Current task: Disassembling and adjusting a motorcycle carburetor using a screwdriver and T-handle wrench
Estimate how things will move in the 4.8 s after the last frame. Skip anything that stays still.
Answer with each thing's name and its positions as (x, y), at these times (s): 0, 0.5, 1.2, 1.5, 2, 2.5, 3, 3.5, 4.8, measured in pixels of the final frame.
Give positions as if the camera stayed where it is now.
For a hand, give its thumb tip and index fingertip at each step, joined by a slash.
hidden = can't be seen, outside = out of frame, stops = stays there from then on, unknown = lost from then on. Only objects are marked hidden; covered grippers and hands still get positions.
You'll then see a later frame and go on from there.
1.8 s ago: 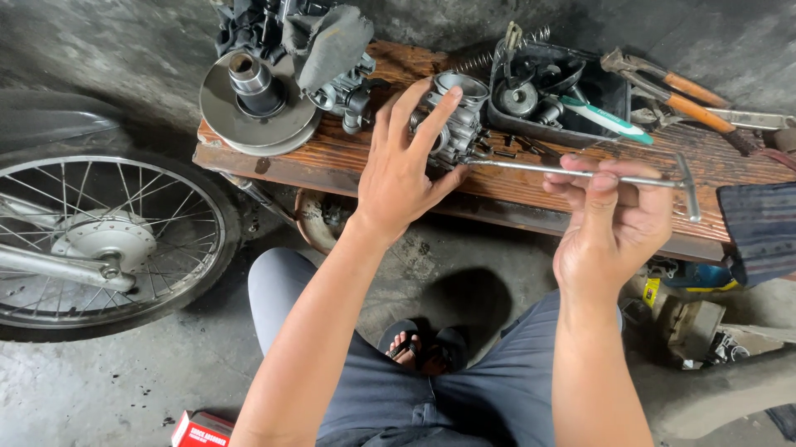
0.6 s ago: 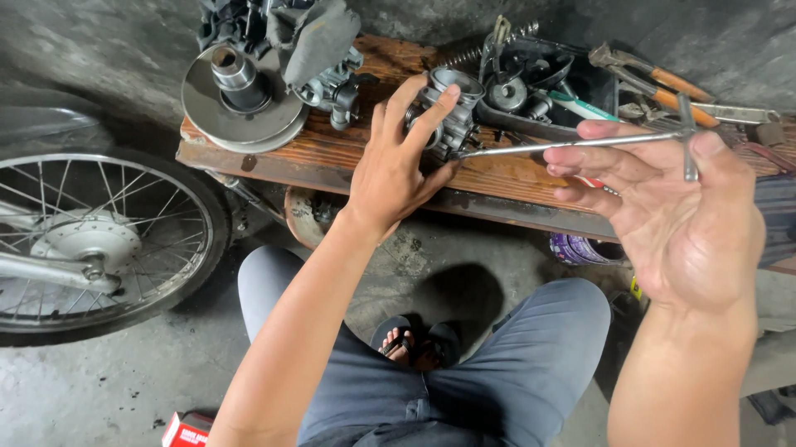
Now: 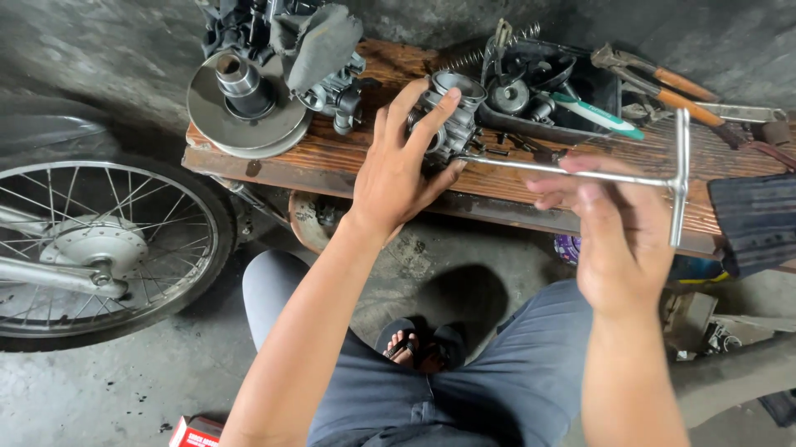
metal T-handle wrench: (572, 171) (555, 199) (571, 174) (573, 168) (576, 166) (574, 162) (571, 172) (572, 174) (498, 222)
right hand: (588, 187)/(567, 167) (585, 203)/(566, 196) (593, 168)/(569, 169) (593, 157)/(569, 160) (590, 154)/(570, 158) (585, 157)/(570, 157) (576, 164)/(553, 169) (585, 181)/(563, 173) (513, 254)/(500, 237)

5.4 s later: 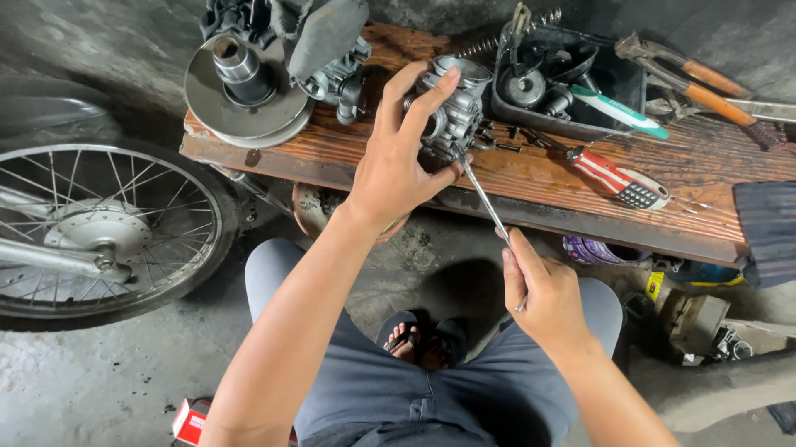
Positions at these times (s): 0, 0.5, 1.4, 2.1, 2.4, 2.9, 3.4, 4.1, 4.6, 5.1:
metal T-handle wrench: (496, 221) (509, 213) (504, 236) (495, 231) (505, 225) (509, 225) (508, 224) (507, 224) (514, 222) (536, 183)
left hand: (468, 154)/(454, 79) (454, 162)/(448, 79) (460, 161)/(449, 84) stops
right hand: (510, 254)/(510, 233) (533, 239)/(526, 214) (512, 271)/(495, 252) (503, 267)/(504, 245) (520, 254)/(519, 228) (523, 250)/(523, 227) (523, 249)/(524, 226) (521, 251)/(520, 226) (530, 248)/(527, 222) (623, 196)/(556, 170)

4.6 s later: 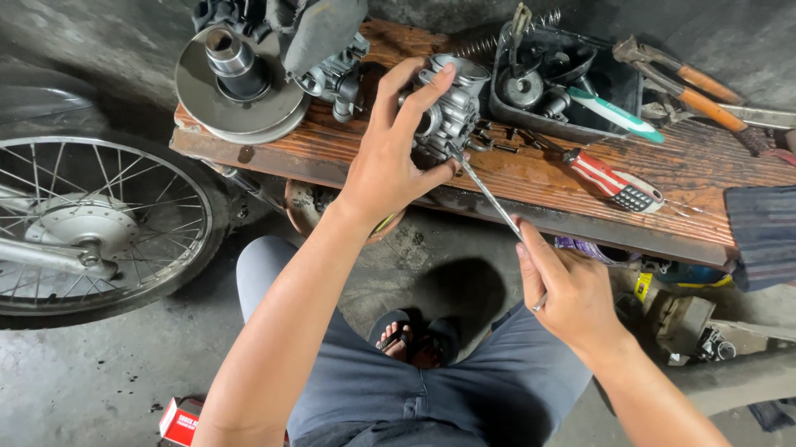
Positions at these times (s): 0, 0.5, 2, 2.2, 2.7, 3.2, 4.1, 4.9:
silver carburetor body: (448, 109) (444, 113) (442, 117) (439, 114) (435, 136) (449, 139) stops
metal T-handle wrench: (510, 222) (533, 184) (511, 243) (523, 243) (515, 259) (508, 254) (492, 255) (536, 228)
left hand: (456, 159)/(449, 75) (457, 157)/(446, 80) (462, 166)/(442, 72) (475, 120)/(433, 85) (480, 133)/(432, 108) (452, 147)/(413, 116) (452, 160)/(408, 129) (448, 146)/(415, 113)
right hand: (526, 248)/(524, 223) (619, 198)/(553, 171) (525, 290)/(507, 259) (537, 288)/(519, 259) (529, 300)/(511, 272) (515, 297)/(509, 267) (497, 304)/(496, 273) (601, 268)/(561, 225)

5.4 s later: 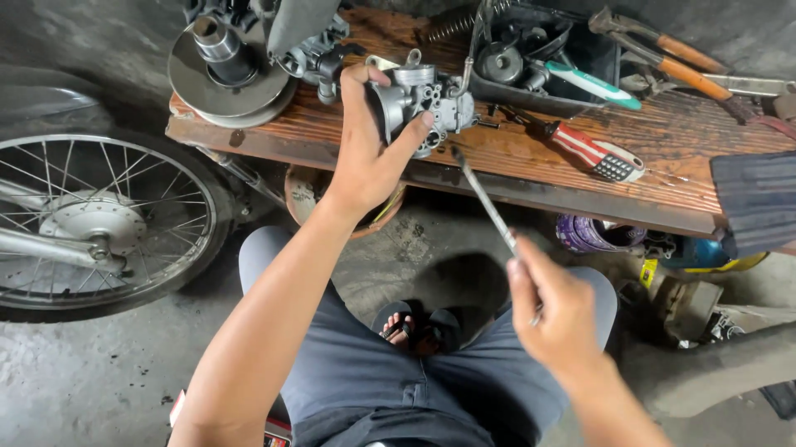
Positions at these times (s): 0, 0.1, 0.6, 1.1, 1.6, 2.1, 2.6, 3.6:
metal T-handle wrench: (498, 221) (488, 231) (526, 216) (508, 213) (516, 210) (535, 204) (534, 204) (554, 176)
right hand: (513, 270)/(514, 240) (500, 277)/(500, 250) (553, 248)/(544, 235) (539, 240)/(527, 232) (550, 237)/(540, 228) (557, 235)/(557, 207) (531, 202)/(523, 190) (533, 165)/(527, 158)

